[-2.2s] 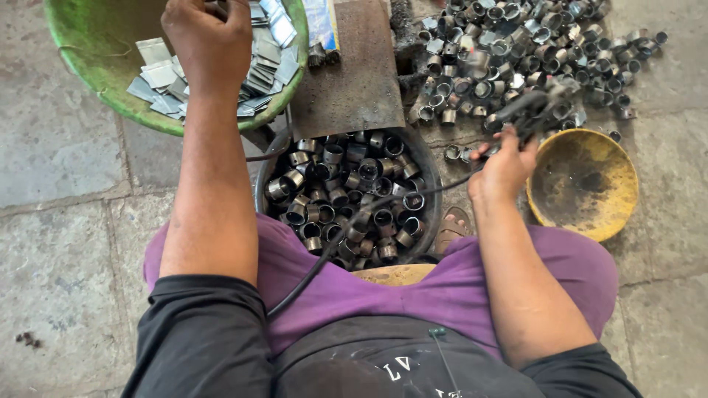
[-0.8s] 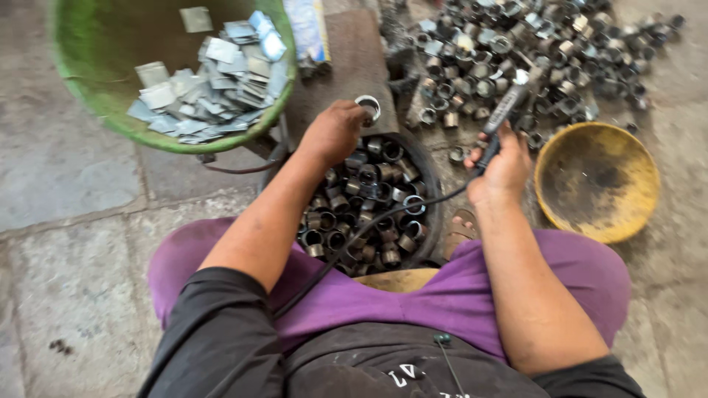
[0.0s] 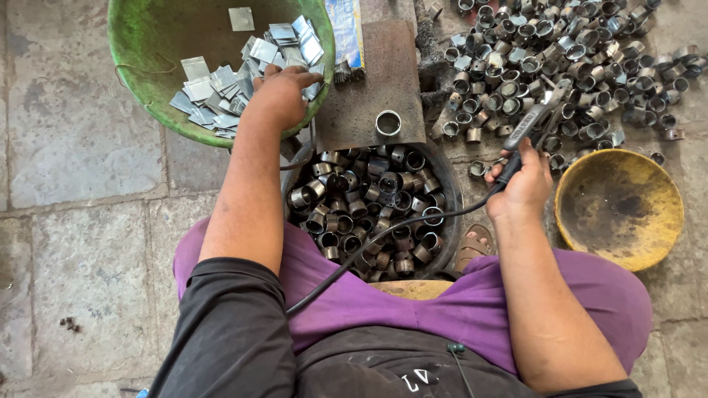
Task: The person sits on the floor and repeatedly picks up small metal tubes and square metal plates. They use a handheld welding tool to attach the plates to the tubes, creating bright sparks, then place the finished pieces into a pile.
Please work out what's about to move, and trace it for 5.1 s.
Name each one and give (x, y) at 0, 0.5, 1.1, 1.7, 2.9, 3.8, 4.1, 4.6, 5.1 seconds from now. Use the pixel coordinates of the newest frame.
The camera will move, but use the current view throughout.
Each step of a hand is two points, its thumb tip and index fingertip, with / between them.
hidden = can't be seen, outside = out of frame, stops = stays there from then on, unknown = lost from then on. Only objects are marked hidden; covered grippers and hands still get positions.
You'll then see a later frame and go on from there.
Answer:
black welding electrode holder: (528, 133) (518, 132) (509, 130) (494, 129) (433, 147) (429, 150) (434, 154) (442, 145) (399, 167)
square metal plate: hidden (314, 84) (321, 91) (389, 116) (386, 113) hidden hidden (384, 114) (387, 115)
left hand: (300, 107)/(322, 79) (302, 108)/(322, 82) (318, 113)/(319, 89) (384, 133)/(383, 110) (382, 131)/(379, 123) (374, 135)/(367, 125) (377, 133)/(377, 109) (379, 124)/(373, 113) (335, 51)/(325, 38)
right hand: (527, 142)/(523, 144) (522, 142)/(513, 144) (512, 142)/(503, 141) (492, 142)/(488, 138) (436, 166)/(449, 148) (431, 168)/(443, 153) (431, 165)/(447, 155) (442, 161)/(453, 140) (405, 187)/(406, 161)

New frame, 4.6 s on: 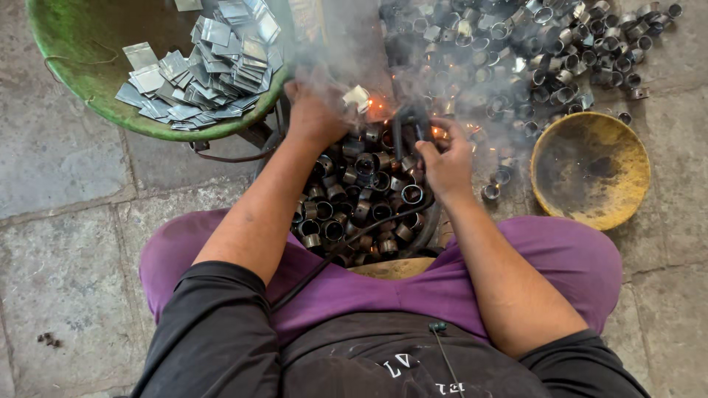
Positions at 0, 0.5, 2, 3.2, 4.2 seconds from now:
black welding electrode holder: (418, 127) (375, 154) hidden (406, 140) (451, 116)
left hand: (352, 110)/(345, 98) (297, 34)/(285, 20) (299, 39)/(290, 21) (308, 42)/(302, 31) (359, 119)/(372, 68)
right hand: (419, 144)/(429, 122) (383, 174)/(383, 147) (384, 165)/(390, 148) (385, 161)/(416, 127) (449, 124)/(449, 115)

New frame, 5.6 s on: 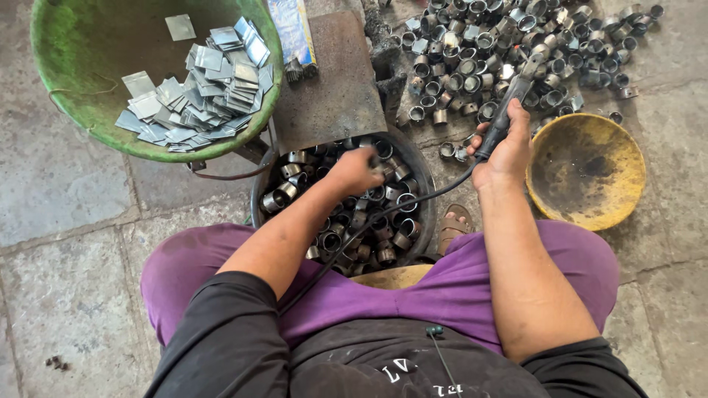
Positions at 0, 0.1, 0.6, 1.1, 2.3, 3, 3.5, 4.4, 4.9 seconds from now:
black welding electrode holder: (511, 102) (511, 99) (504, 103) (497, 105) (485, 107) (477, 110) (424, 121) (401, 142) (394, 147)
short metal tube: (377, 166) (385, 147) (348, 114) (351, 116) (350, 125) stops
square metal plate: hidden hidden hidden hidden hidden (230, 71) (343, 127) (345, 119) (345, 121)
left hand: (379, 176)/(372, 162) (386, 160)/(382, 141) (343, 118)/(346, 103) (347, 110)/(346, 89) (236, 74)/(220, 72) (235, 83)/(224, 78) (342, 145)/(333, 116) (350, 139)/(328, 103) (350, 139)/(341, 130)
right hand: (518, 102)/(502, 118) (518, 101)/(501, 118) (508, 106)/(500, 114) (502, 107)/(495, 117) (484, 118)/(481, 124) (476, 120)/(471, 118) (418, 139)/(427, 125) (383, 167)/(414, 128) (374, 179)/(406, 140)

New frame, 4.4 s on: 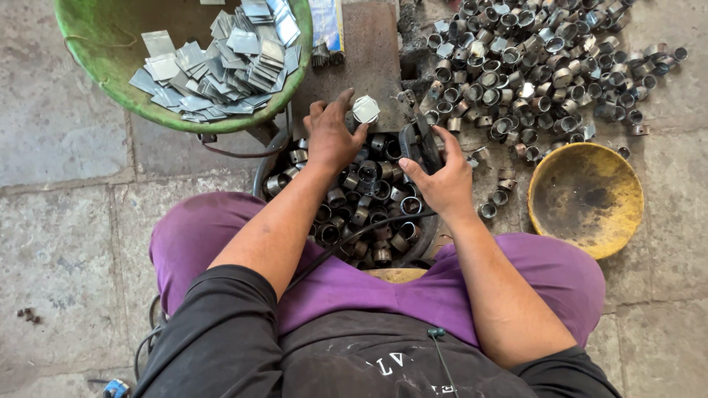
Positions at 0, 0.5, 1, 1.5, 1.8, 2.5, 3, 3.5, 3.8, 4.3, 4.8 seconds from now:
black welding electrode holder: (420, 139) (411, 143) (407, 145) (408, 146) (425, 138) (377, 154) (377, 155) (403, 135) (465, 118) (476, 117) (554, 117)
short metal tube: (365, 114) (365, 114) (365, 114) (365, 114) (365, 114) (365, 114) (365, 114) (365, 114) (365, 114) (374, 125) hidden
square metal plate: (365, 108) (364, 110) (366, 110) (367, 111) (368, 111) (369, 111) (369, 111) (369, 111) (369, 111) (375, 120) hidden
left hand: (366, 129)/(350, 89) (366, 129)/(358, 118) (368, 131)/(360, 119) (359, 136)/(351, 118) (368, 132)/(356, 110) (327, 68)/(322, 58) (330, 73)/(323, 59) (332, 82)/(326, 58) (363, 136)/(361, 86) (371, 144)/(380, 101) (381, 167)/(377, 142)
right hand: (400, 161)/(434, 128) (388, 172)/(423, 139) (386, 174)/(420, 139) (388, 173)/(416, 143) (418, 153)/(436, 138) (386, 179)/(386, 157) (388, 178)/(389, 157) (405, 165)/(419, 139) (470, 139)/(474, 120) (481, 137)/(491, 118) (561, 133)/(548, 126)

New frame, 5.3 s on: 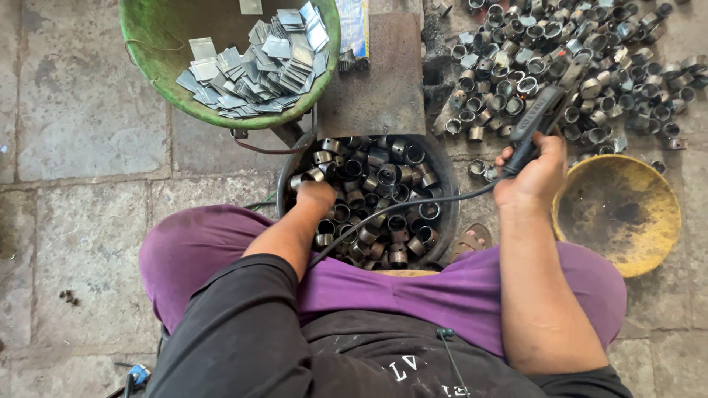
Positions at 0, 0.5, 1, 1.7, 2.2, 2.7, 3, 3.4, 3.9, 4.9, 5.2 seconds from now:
black welding electrode holder: (540, 117) (552, 122) (545, 122) (543, 122) (535, 123) (525, 125) (520, 126) (520, 124) (517, 129) (448, 139) (436, 140)
short metal tube: hidden hidden hidden (413, 158) (395, 130) (385, 118) stops
square metal plate: hidden hidden hidden hidden hidden hidden hidden hidden (298, 60) (384, 115) (384, 113)
left hand: (324, 198)/(324, 199) (370, 174)/(375, 167) (362, 211)/(367, 203) (416, 181)/(412, 146) (399, 145)/(392, 121) (391, 136)/(381, 111) (335, 79)/(336, 58) (290, 70)/(293, 65) (299, 71)/(297, 53) (383, 134)/(375, 101) (381, 132)/(377, 116)
right hand: (541, 134)/(536, 129) (554, 137)/(547, 133) (546, 139)/(544, 130) (544, 141)/(546, 124) (536, 141)/(539, 125) (528, 143)/(529, 132) (524, 144)/(525, 128) (524, 144)/(527, 127) (521, 145)/(525, 130) (443, 158)/(459, 136) (439, 162)/(448, 145)

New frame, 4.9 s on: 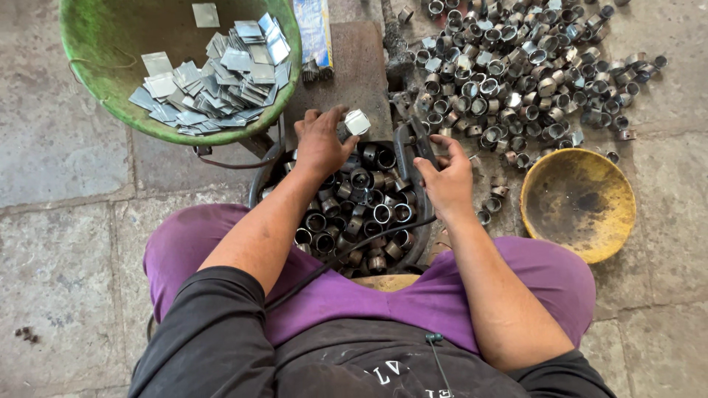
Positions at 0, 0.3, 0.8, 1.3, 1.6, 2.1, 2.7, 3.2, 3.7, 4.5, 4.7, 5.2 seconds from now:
black welding electrode holder: (419, 142) (408, 143) (400, 149) (399, 150) (398, 151) (409, 155) (397, 150) (370, 156) (372, 163) (469, 127) (475, 128) (481, 124)
short metal tube: (356, 126) (356, 126) (356, 126) (356, 126) (356, 126) (356, 126) (356, 126) (356, 126) (356, 126) (356, 126) (356, 126) (380, 155)
square metal plate: (356, 122) (356, 120) (358, 121) (358, 122) (359, 122) (361, 121) (363, 119) (363, 119) (363, 119) (363, 119) (363, 119) (380, 156)
left hand: (357, 140)/(346, 110) (355, 138)/(349, 124) (356, 140)/(352, 131) (361, 139)/(355, 121) (354, 141)/(348, 126) (357, 140)/(349, 118) (315, 79)/(304, 50) (305, 72)/(295, 46) (308, 75)/(297, 48) (330, 95)/(326, 62) (356, 138)/(360, 85) (369, 174)/(387, 139)
right hand: (416, 160)/(429, 138) (413, 164)/(420, 147) (407, 169)/(415, 153) (405, 170)/(412, 154) (405, 170)/(412, 153) (405, 164)/(415, 152) (400, 173)/(407, 147) (382, 184)/(382, 159) (379, 184)/(380, 160) (475, 138)/(475, 115) (486, 143)/(481, 122) (490, 143)/(488, 123)

